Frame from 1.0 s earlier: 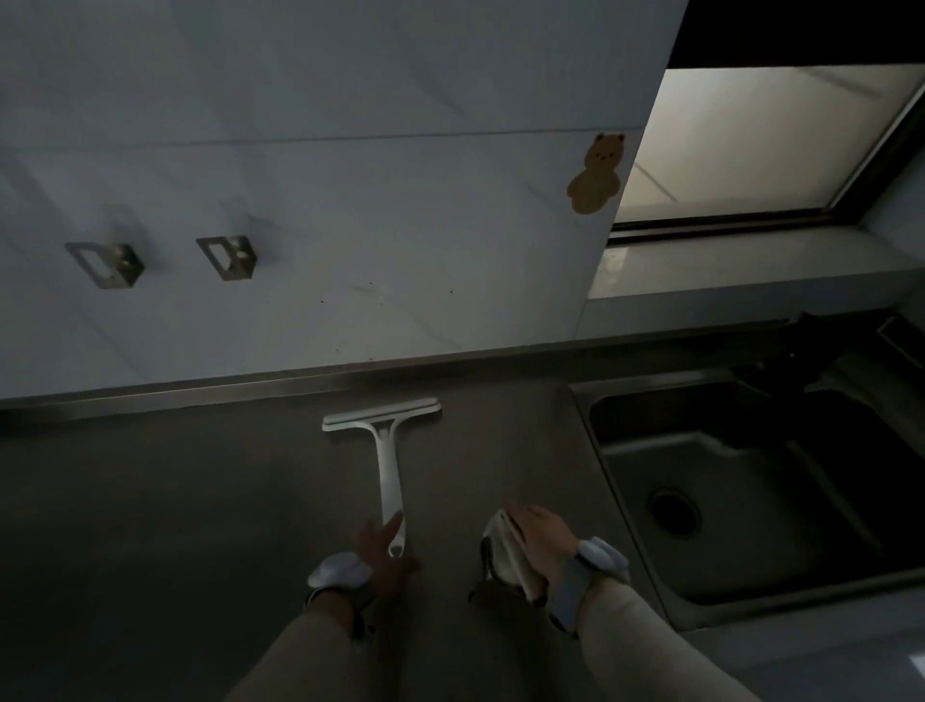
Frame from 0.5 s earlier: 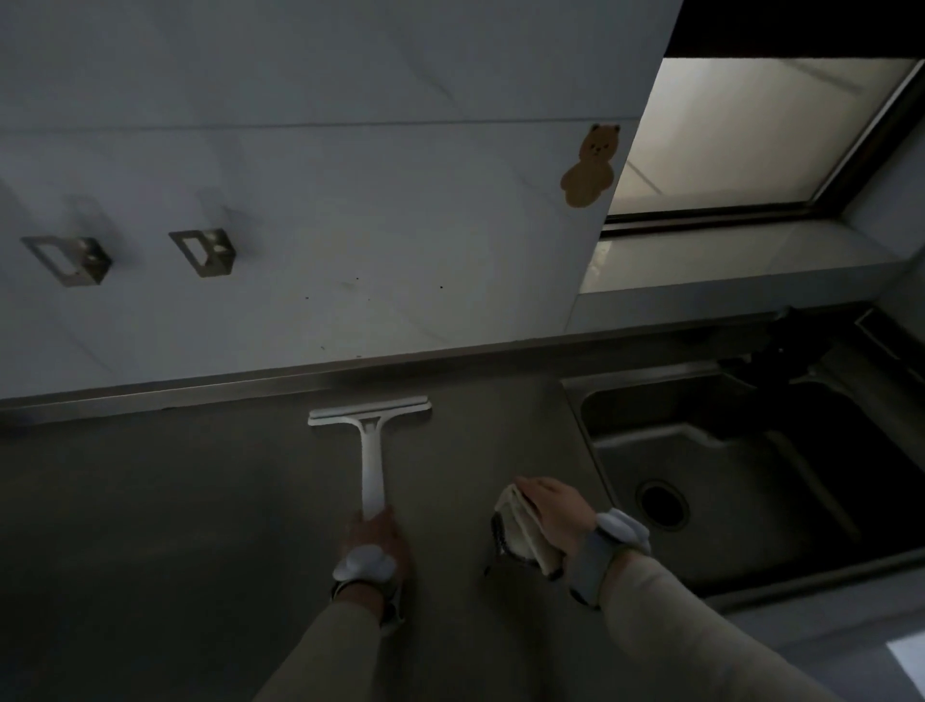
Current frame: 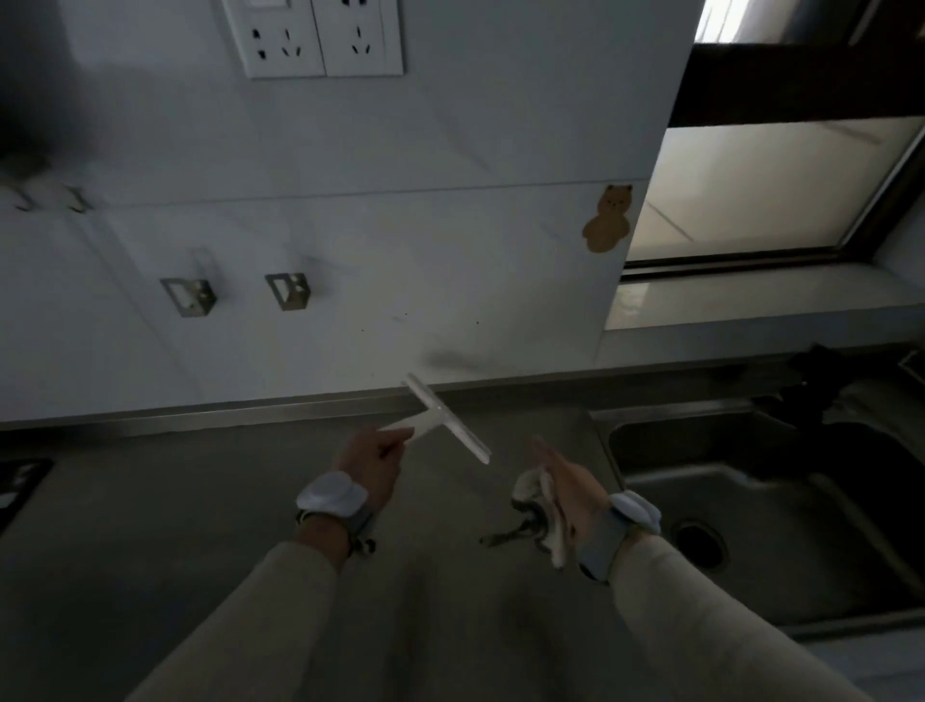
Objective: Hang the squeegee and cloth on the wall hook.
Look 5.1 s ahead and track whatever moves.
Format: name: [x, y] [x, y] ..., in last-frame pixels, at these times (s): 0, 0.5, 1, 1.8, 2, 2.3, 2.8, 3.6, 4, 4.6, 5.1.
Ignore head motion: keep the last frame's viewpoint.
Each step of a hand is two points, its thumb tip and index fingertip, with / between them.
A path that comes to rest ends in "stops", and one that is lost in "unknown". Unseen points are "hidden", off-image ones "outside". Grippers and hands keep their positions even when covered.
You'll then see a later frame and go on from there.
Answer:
white squeegee: [421, 423] [610, 480] outside hidden hidden hidden hidden hidden hidden hidden hidden
beige cloth with dark trim: [539, 514] [672, 548] outside outside hidden hidden hidden hidden hidden hidden hidden
left hand: [403, 447]/[424, 429] [595, 427]/[621, 355] outside unknown
right hand: [518, 440]/[519, 490] [623, 489]/[639, 416] outside outside unknown

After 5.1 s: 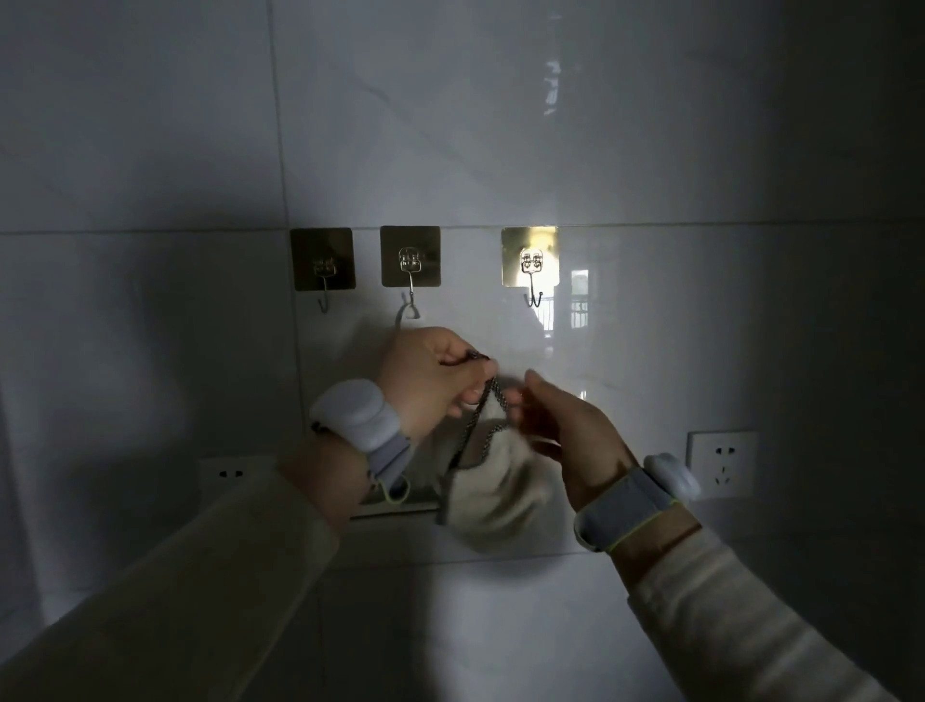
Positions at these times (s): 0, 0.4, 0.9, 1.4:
beige cloth with dark trim: [491, 470] [528, 522] [511, 523] [568, 462]
left hand: [492, 364]/[482, 367] [488, 366]/[494, 365] [525, 348]/[525, 362] [527, 286]/[528, 306]
right hand: [524, 377]/[501, 400] [506, 395]/[508, 389] [542, 353]/[536, 359] [556, 287]/[549, 295]

